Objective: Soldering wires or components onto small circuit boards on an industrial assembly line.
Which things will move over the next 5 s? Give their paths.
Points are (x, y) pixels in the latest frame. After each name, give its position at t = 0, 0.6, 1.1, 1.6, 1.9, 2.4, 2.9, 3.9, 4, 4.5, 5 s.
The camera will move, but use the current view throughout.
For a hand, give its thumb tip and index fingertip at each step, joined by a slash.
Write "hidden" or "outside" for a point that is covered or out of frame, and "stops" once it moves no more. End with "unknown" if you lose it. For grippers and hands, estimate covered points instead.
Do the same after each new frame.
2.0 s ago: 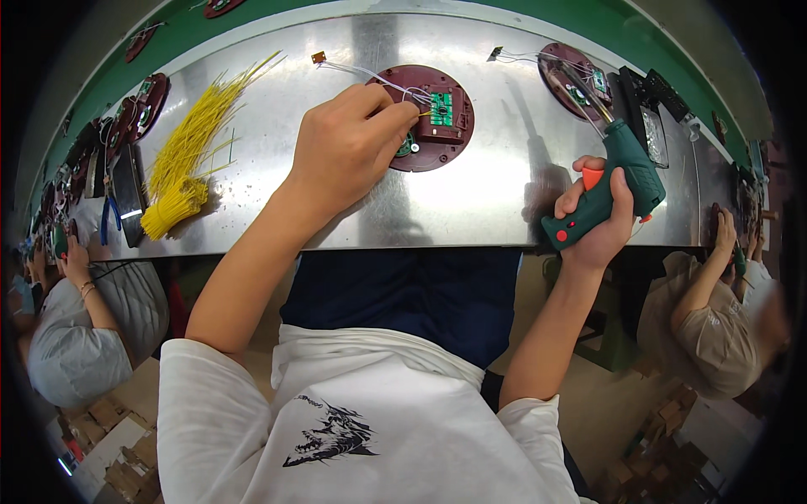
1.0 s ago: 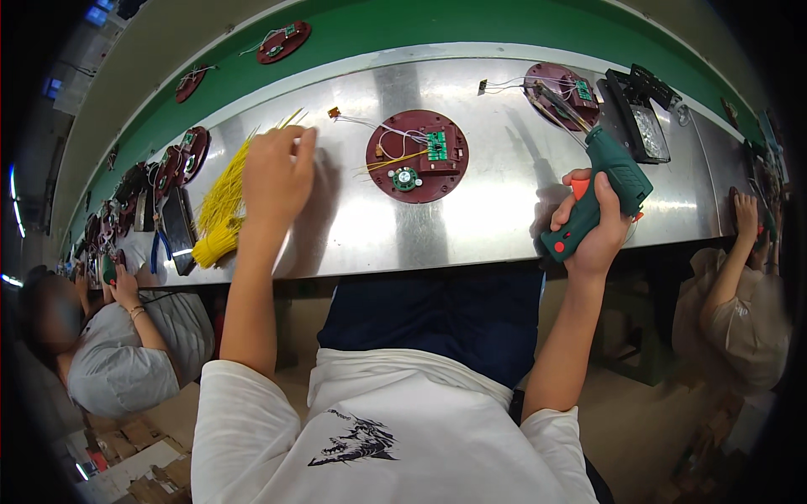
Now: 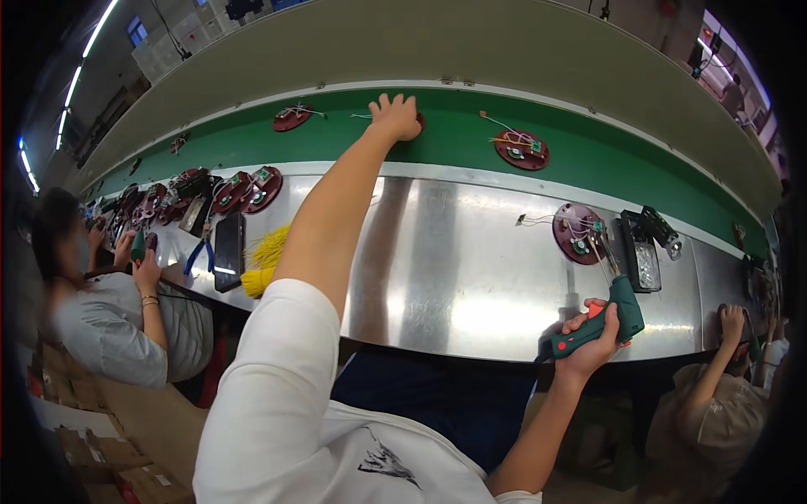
green soldering gun: (618, 315) (613, 315) (615, 313) (610, 312) (567, 309) (523, 316) (522, 312) (528, 315) (524, 316) (526, 309) (569, 295)
maroon disc with circuit board: (406, 123) (442, 253) stops
pair of thin yellow wires: hidden hidden hidden (323, 180) (439, 242) (441, 251) stops
left hand: (421, 125)/(415, 102) (446, 268)/(455, 232) (308, 218)/(305, 211) (327, 190)/(328, 185) (421, 241)/(423, 235) (430, 255)/(429, 250) (428, 254)/(428, 249) (427, 254)/(429, 249) stops
right hand: (615, 308)/(595, 305) (613, 309)/(593, 303) (612, 308)/(592, 302) (605, 308)/(588, 300) (561, 314)/(554, 293) (499, 333)/(502, 310) (497, 326)/(499, 306) (502, 330)/(506, 306) (499, 329)/(503, 306) (501, 322)/(501, 305) (551, 299)/(538, 295)

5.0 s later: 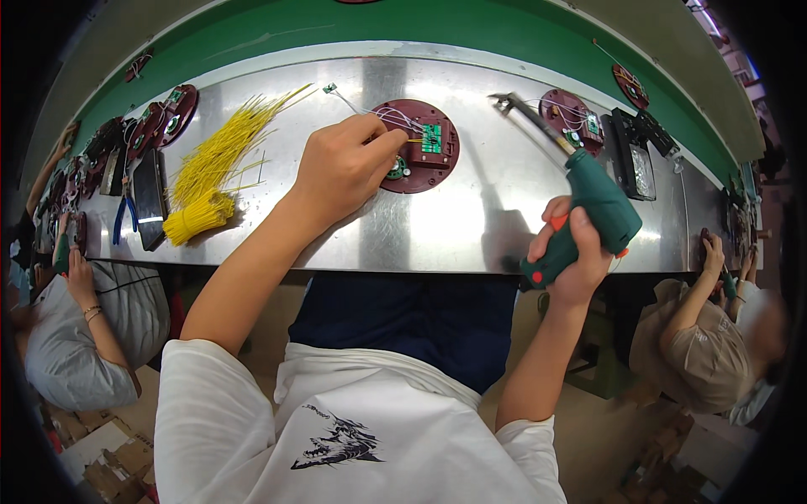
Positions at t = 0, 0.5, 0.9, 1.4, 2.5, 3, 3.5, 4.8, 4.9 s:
green soldering gun: (598, 207) (583, 188) (594, 195) (596, 206) (610, 220) (613, 213) (591, 201) (619, 229) (617, 228)
maroon disc with circuit board: (412, 146) (412, 146) (412, 146) (412, 146) outside outside stops
maroon disc with circuit board: outside outside outside outside outside outside (453, 11) (438, 134) (431, 146)
pair of thin yellow wires: (414, 141) hidden hidden hidden hidden outside stops
left hand: (395, 151)/(402, 140) (368, 139)/(387, 128) (370, 126)/(378, 115) (386, 118)/(385, 112) (415, 4)/outside (477, 13)/outside outside/(417, 1) (449, 132)/(447, 122) (442, 141)/(440, 132)
right hand: (577, 209)/(556, 202) (572, 184)/(548, 191) (584, 191)/(567, 187) (585, 196)/(559, 191) (602, 213)/(581, 201) (605, 204)/(582, 194) (581, 190)/(556, 184) (612, 219)/(584, 202) (612, 219)/(583, 202)

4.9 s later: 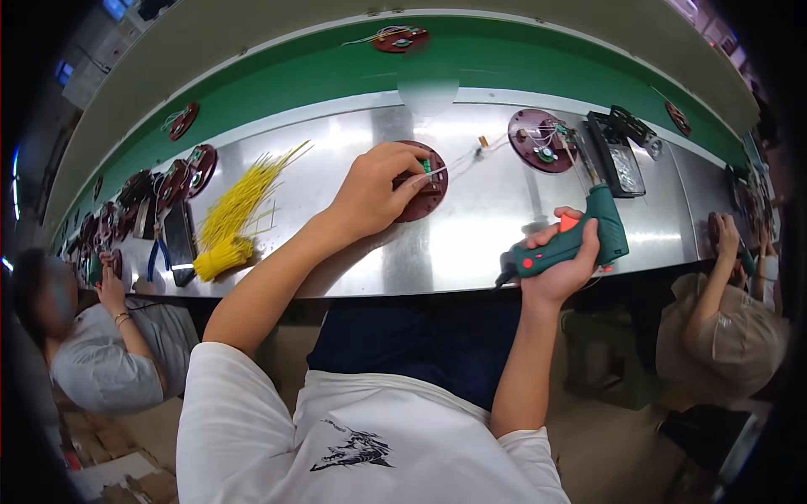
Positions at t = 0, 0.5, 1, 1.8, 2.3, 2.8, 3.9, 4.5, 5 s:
green soldering gun: (601, 229) (599, 221) (600, 219) (593, 219) (600, 222) (600, 222) (522, 246) (521, 235) (537, 232)
pair of thin yellow wires: hidden hidden hidden hidden hidden (249, 176) (396, 182) stops
left hand: (420, 176)/(418, 169) (403, 161)/(404, 155) (304, 146)/(304, 144) (250, 165)/(254, 160) (239, 174)/(239, 172) (245, 180)/(245, 180) (381, 191)/(379, 186) (386, 190)/(381, 188) unknown
right hand: (595, 221)/(563, 211) (595, 216)/(564, 207) (599, 217)/(568, 207) (597, 219)/(567, 209) (595, 221)/(566, 210) (595, 220)/(566, 210) (497, 268)/(494, 232) (496, 257)/(492, 229) (512, 253)/(505, 231)

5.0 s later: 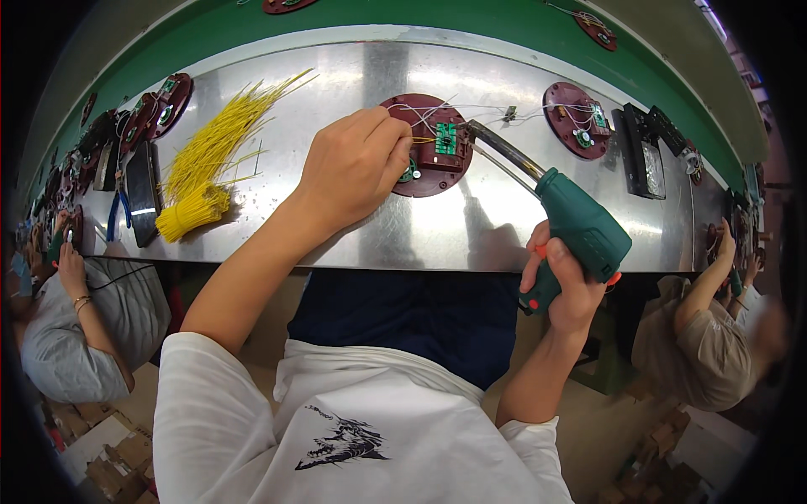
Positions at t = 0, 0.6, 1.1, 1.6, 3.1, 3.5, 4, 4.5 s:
green soldering gun: (581, 226) (583, 226) (582, 226) (578, 236) (632, 253) (679, 372) (675, 298) (648, 237)
pair of thin yellow wires: (423, 140) (423, 140) (422, 140) (421, 146) (435, 139) (463, 145) (457, 145) (457, 142)
right hand: (553, 244)/(543, 216) (553, 245)/(549, 205) (552, 246)/(548, 206) (545, 259)/(545, 212) (617, 251)/(599, 220) (675, 347)/(680, 310) (662, 278)/(664, 265) (636, 237)/(625, 218)

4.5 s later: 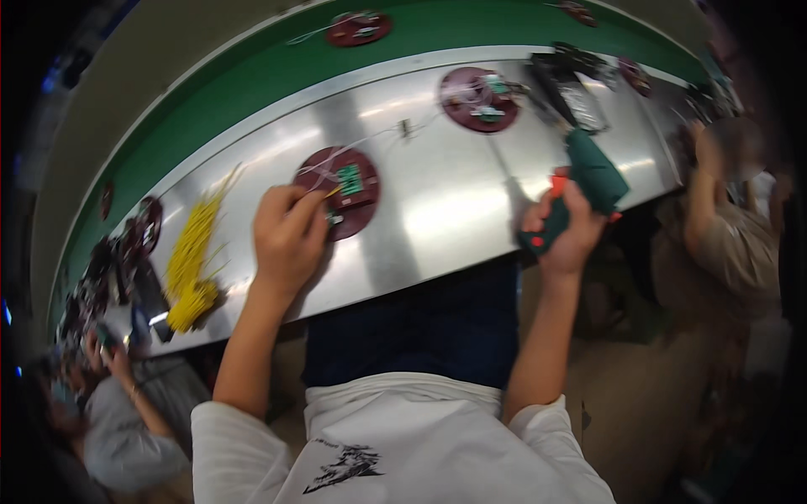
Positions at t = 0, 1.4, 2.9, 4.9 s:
maroon disc with circuit board: (359, 29) (404, 27) (333, 195) (333, 195)
pair of thin yellow wires: (330, 192) (283, 78) stops
left hand: (317, 209)/(318, 196) (392, 25)/(375, 21) (253, 191)/(255, 176) (227, 181)/(230, 175)

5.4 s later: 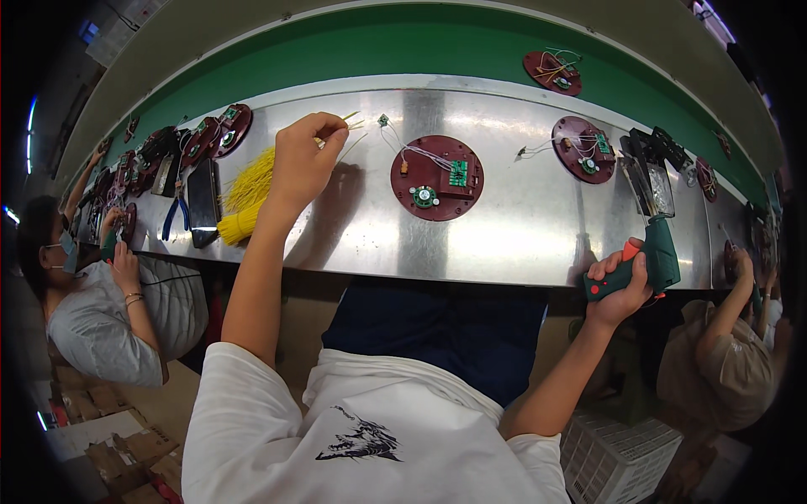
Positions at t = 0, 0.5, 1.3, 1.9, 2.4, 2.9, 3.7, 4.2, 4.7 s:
pair of thin yellow wires: (351, 120) (350, 120) (349, 121) (306, 133) (328, 137) (316, 132) hidden hidden hidden
left hand: (341, 130)/(340, 127) (345, 139)/(343, 135) (337, 138)/(339, 132) (297, 131)/(301, 135) (318, 144)/(321, 145) (306, 138)/(310, 137) (302, 136)/(302, 133) (301, 129)/(300, 125) (303, 139)/(302, 134)

